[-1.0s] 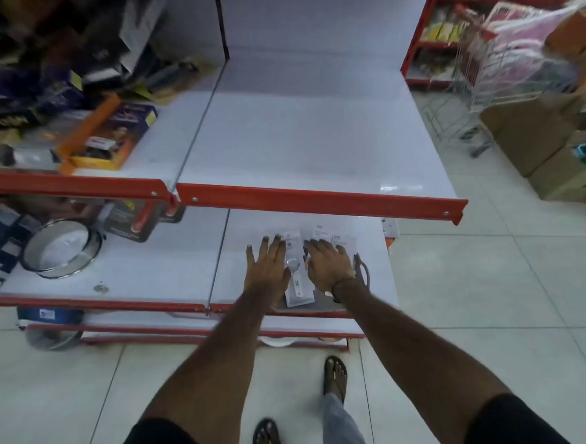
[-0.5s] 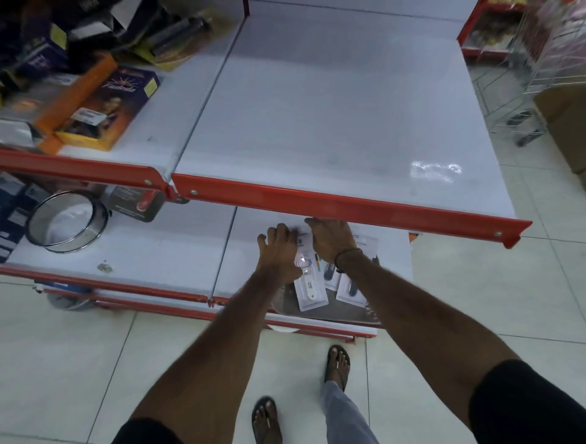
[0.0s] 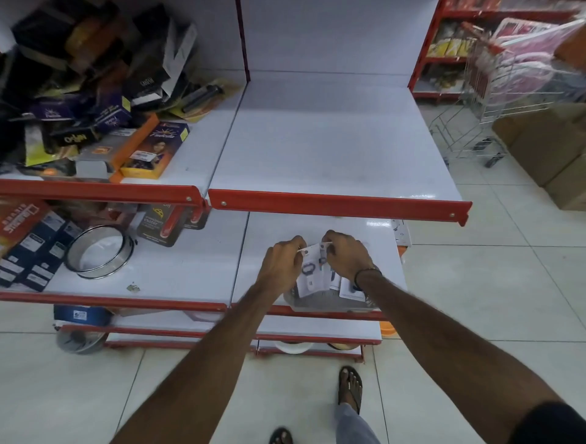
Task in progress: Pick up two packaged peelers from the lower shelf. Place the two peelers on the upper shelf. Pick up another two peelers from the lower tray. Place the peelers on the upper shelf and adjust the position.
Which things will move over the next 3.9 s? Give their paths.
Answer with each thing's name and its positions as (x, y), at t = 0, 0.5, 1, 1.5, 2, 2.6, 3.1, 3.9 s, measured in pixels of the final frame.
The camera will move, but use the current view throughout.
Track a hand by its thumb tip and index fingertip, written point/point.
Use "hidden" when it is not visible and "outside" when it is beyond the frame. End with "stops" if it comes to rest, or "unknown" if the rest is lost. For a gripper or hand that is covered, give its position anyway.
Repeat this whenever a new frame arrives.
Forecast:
packaged white peeler with dark head: (309, 272) (280, 236) (252, 144) (267, 173) stops
packaged white peeler with grey head: (324, 265) (317, 240) (311, 141) (304, 171) (303, 172) (303, 172) (303, 172) hidden
packaged dark blue peeler: (335, 278) (335, 278) (335, 278) (335, 278) (335, 278) (335, 278) (335, 270) (352, 166)
packaged dark grey-blue peeler: (353, 284) (353, 284) (353, 284) (353, 284) (353, 284) (353, 284) (358, 273) (411, 173)
left hand: (301, 253)/(302, 250) (261, 186)/(275, 175) (239, 101)/(249, 99) (255, 138)/(262, 130) (321, 227)/(329, 223) (343, 262)/(339, 237) (331, 250)/(336, 239) (343, 116)/(355, 113)
right hand: (331, 248)/(326, 243) (332, 198)/(321, 190) (327, 93)/(316, 98) (320, 132)/(313, 128) (351, 210)/(349, 214) (361, 256)/(367, 234) (369, 247)/(366, 242) (434, 120)/(420, 117)

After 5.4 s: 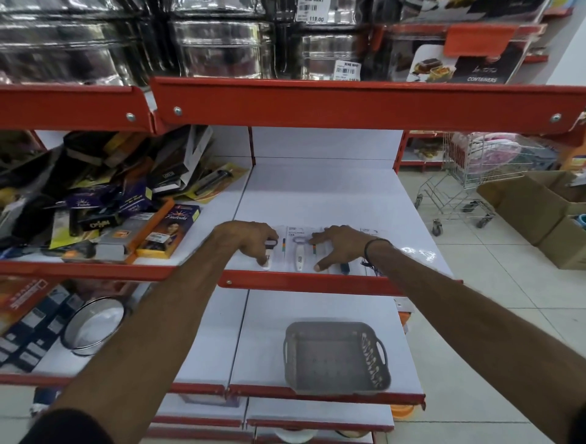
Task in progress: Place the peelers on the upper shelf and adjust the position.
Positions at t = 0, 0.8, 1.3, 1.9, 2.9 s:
packaged white peeler with dark head: (266, 251) (280, 247) stops
packaged dark grey-blue peeler: (368, 251) (368, 251) (368, 251) (386, 253) (372, 255)
left hand: (265, 263)/(275, 233) (298, 266)/(302, 236) (296, 266)/(302, 236) (333, 266)/(329, 239) (332, 268)/(330, 243)
right hand: (315, 268)/(310, 241) (342, 267)/(335, 237) (336, 266)/(328, 236) (381, 269)/(371, 239) (369, 271)/(355, 239)

